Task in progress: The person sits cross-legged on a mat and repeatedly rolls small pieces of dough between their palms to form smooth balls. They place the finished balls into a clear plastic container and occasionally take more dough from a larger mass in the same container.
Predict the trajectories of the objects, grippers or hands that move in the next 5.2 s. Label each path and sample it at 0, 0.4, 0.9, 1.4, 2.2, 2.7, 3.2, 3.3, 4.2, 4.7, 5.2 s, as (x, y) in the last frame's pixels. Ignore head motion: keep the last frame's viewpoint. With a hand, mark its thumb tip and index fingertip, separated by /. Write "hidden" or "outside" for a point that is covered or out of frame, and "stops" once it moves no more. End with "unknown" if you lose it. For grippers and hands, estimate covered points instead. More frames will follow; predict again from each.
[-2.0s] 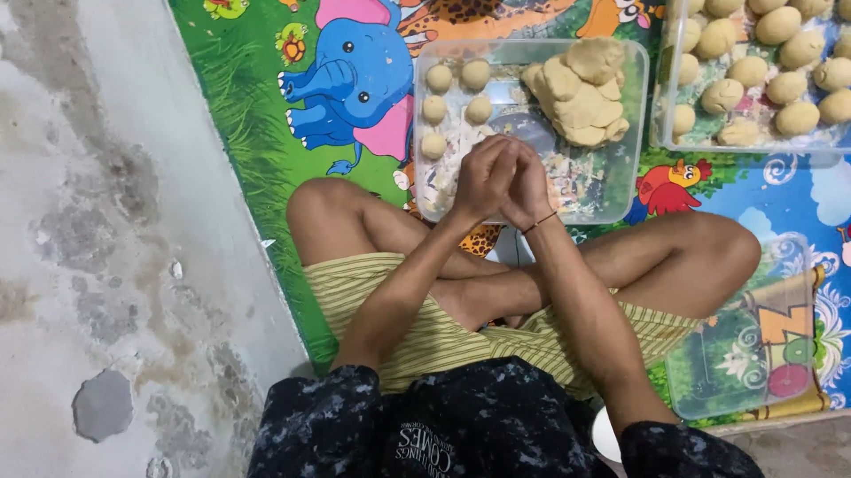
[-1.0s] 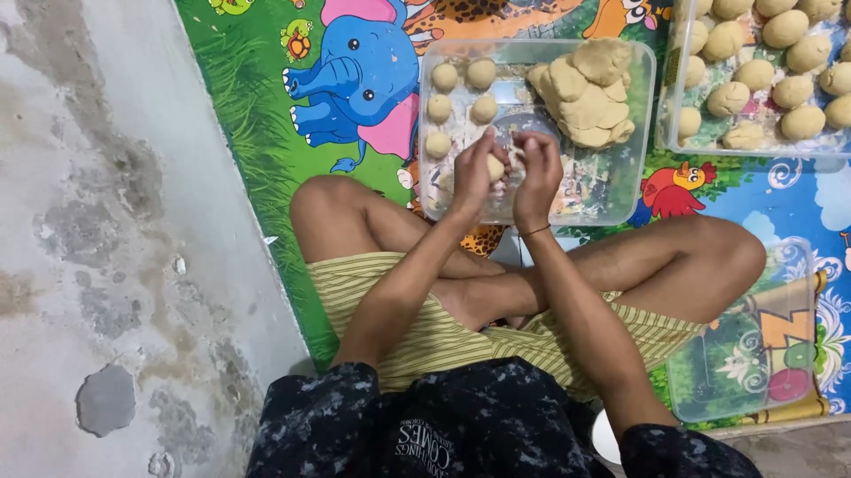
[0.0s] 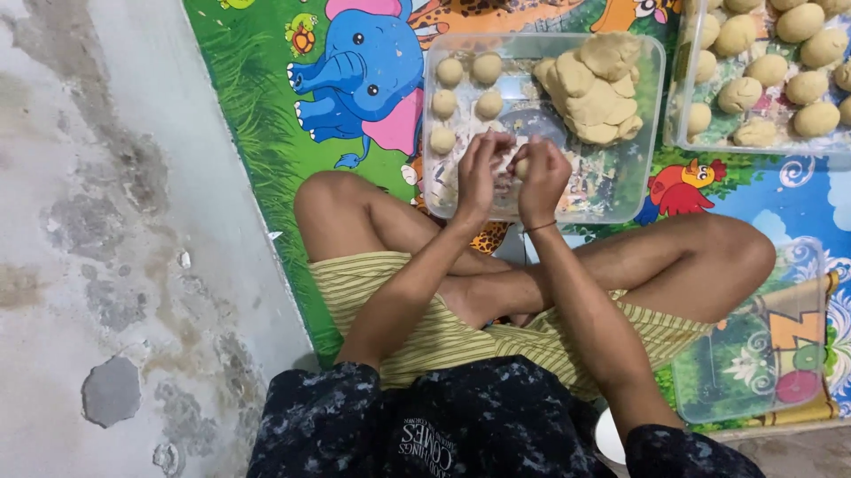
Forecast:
small round dough ball: (523, 169) (504, 167) (489, 167) (510, 170) (482, 159) (492, 154) (434, 182) (435, 181) stops
left hand: (489, 133)/(509, 138) (486, 128)/(523, 154) (470, 137)/(494, 151) (481, 137)/(516, 130) (456, 134)/(489, 134) (422, 116)/(448, 108) (379, 108)/(400, 101) (376, 108)/(398, 100) (420, 110)/(433, 109) (544, 175)/(553, 171) (524, 173)/(533, 167)
right hand: (537, 135)/(520, 161) (535, 137)/(515, 143) (546, 141)/(526, 133) (516, 147)/(501, 153) (476, 173)/(485, 138) (484, 163)/(495, 135) (431, 194)/(424, 169) (432, 195)/(424, 169) (626, 112)/(637, 97) (568, 104)/(583, 85) (555, 74)/(573, 72)

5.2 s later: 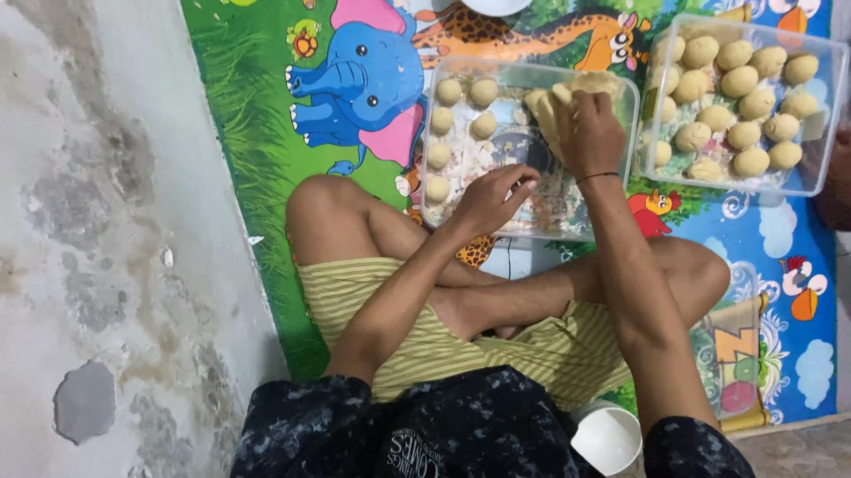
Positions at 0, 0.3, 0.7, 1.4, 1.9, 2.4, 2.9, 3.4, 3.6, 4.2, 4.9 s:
small lump of dough: hidden (590, 91) (558, 148) (461, 148) (528, 172) (544, 182) (552, 205) (518, 177) (511, 171) (485, 155) (508, 161)
left hand: (532, 185)/(537, 181) (534, 185)/(540, 177) (519, 147)/(524, 142) (451, 121)/(463, 155) (537, 175)/(543, 164) (505, 148)/(512, 146) (519, 155)/(527, 155) (544, 171)/(540, 147) (496, 134)/(506, 153) (486, 130)/(493, 154) (522, 158)/(526, 150)
right hand: (557, 99)/(572, 100) (586, 95)/(591, 95) (554, 158)/(565, 148) (527, 165)/(523, 160) (536, 150)/(510, 167) (545, 162)/(541, 148) (585, 151)/(569, 189) (598, 150)/(536, 137) (594, 146)/(536, 136) (541, 152)/(520, 157) (590, 144)/(584, 183)

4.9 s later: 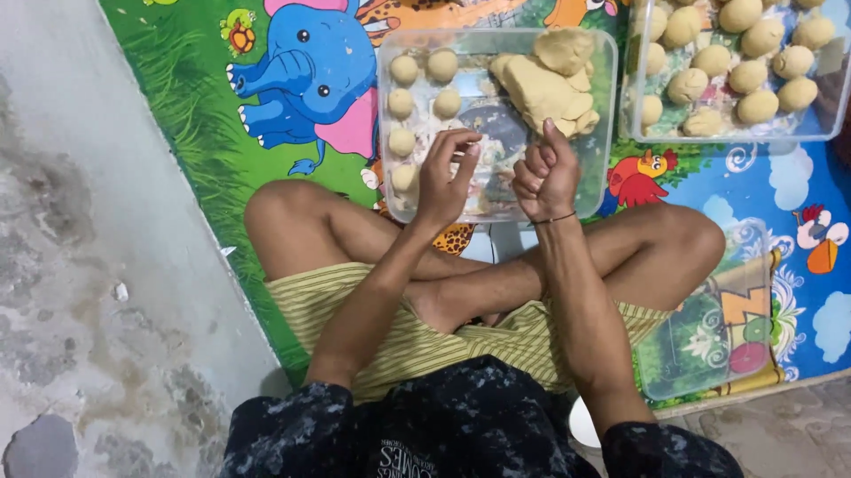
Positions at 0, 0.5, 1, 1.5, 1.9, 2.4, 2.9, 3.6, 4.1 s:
small lump of dough: (462, 150) (482, 151) (426, 163) (473, 161) (509, 160) (528, 172) (438, 149) (444, 148) (510, 161)
left hand: (475, 147)/(480, 136) (462, 135)/(468, 120) (411, 111)/(416, 149) (456, 140)/(473, 127) (468, 145)/(479, 134) (478, 147)/(486, 135) (429, 120)/(443, 129) (420, 126)/(451, 134) (462, 146)/(481, 139)
right hand: (554, 119)/(552, 164) (528, 122)/(481, 130) (506, 137)/(486, 134) (502, 134)/(474, 143) (513, 134)/(500, 134) (533, 130)/(537, 170) (520, 132)/(479, 134) (494, 137)/(473, 144) (515, 132)/(502, 131)

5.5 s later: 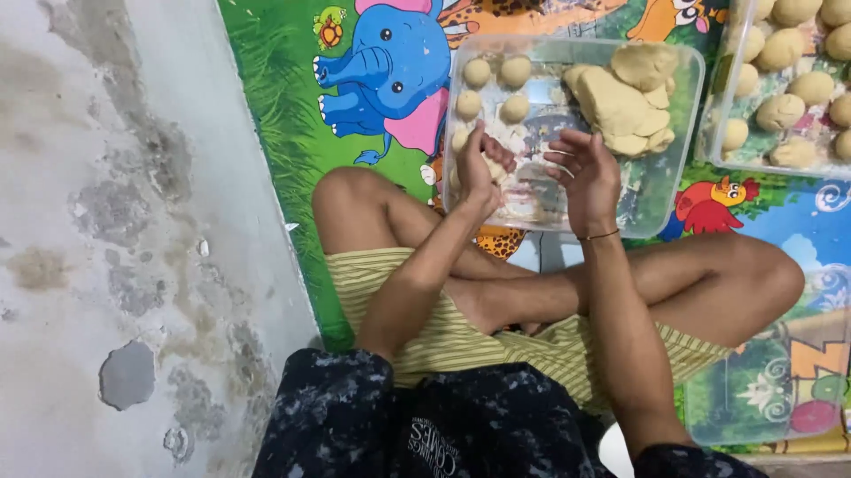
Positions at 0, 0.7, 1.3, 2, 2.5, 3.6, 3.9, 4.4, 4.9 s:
small lump of dough: (495, 167) (578, 183) (571, 170) (532, 150) hidden (550, 161) (499, 165) (498, 158) (578, 164)
left hand: (474, 120)/(487, 157) (582, 197)/(581, 174) (550, 152)/(551, 142) (539, 143)/(537, 126) (489, 115)/(491, 158) (538, 137)/(545, 131) (491, 118)/(496, 149) (480, 113)/(494, 146) (537, 155)/(558, 157)
right hand: (601, 135)/(565, 134) (575, 139)/(559, 134) (587, 135)/(572, 148) (584, 133)/(540, 137) (571, 143)/(544, 144) (591, 132)/(552, 140) (592, 137)/(554, 141) (555, 147)/(529, 153) (592, 139)/(566, 135)

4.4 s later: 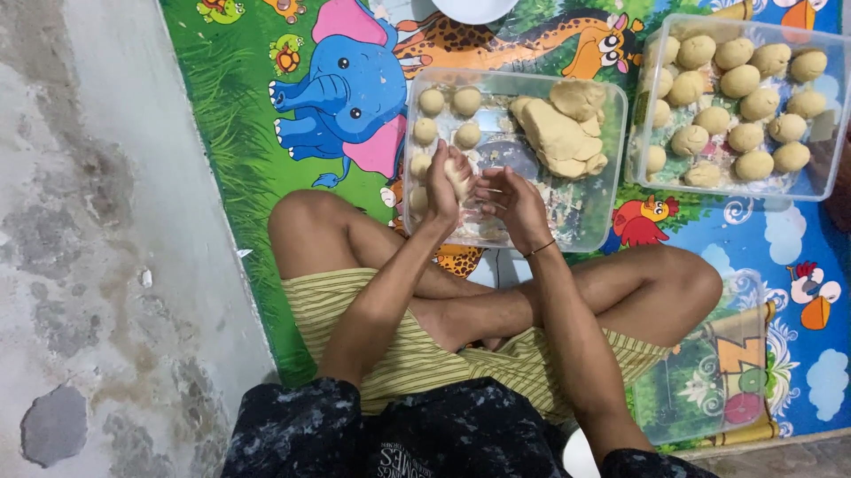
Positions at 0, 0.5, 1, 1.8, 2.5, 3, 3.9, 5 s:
small lump of dough: (457, 177) (529, 183) hidden hidden (518, 201) hidden hidden (536, 195)
left hand: (440, 135)/(454, 166) (494, 174)/(512, 176) (487, 158)/(501, 162) (456, 142)/(457, 181) (506, 186)/(524, 192) (497, 168)/(504, 175) (449, 144)/(445, 179) (499, 166)/(508, 165)
right hand: (509, 167)/(485, 173) (541, 160)/(518, 157) (561, 152)/(551, 194) (522, 164)/(510, 163) (524, 165)/(512, 175) (531, 165)/(540, 199) (516, 168)/(496, 167) (551, 158)/(545, 187)

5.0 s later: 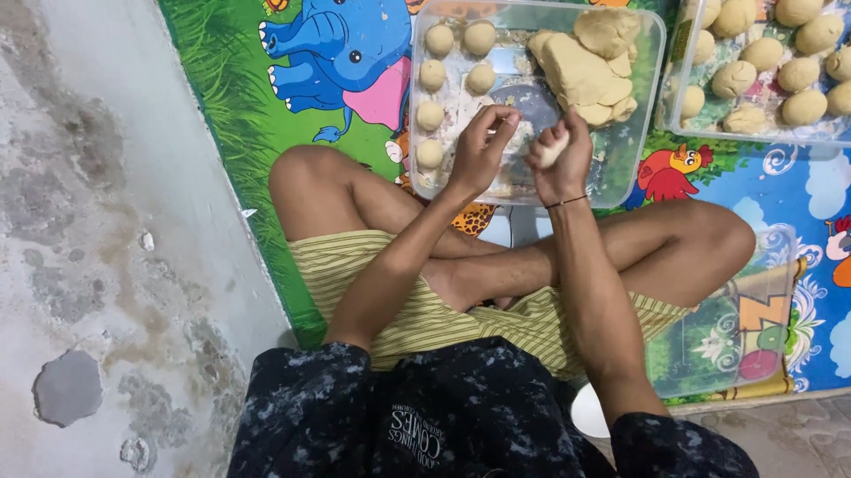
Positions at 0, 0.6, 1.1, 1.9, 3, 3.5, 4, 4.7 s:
small lump of dough: (553, 149) (467, 144) (520, 139) (534, 145) (531, 147) (551, 165) (482, 128) (504, 124)
left hand: (513, 115)/(523, 115) (458, 93)/(455, 130) (516, 134)/(542, 131) (509, 115)/(518, 110) (517, 138)/(542, 131) (499, 108)/(511, 111) (475, 101)/(494, 103) (486, 112)/(523, 110)
right hand: (572, 105)/(564, 139) (538, 112)/(519, 117) (548, 104)/(512, 115) (567, 99)/(532, 121) (549, 110)/(523, 123) (563, 108)/(567, 149) (554, 109)/(519, 109) (535, 110)/(503, 120)

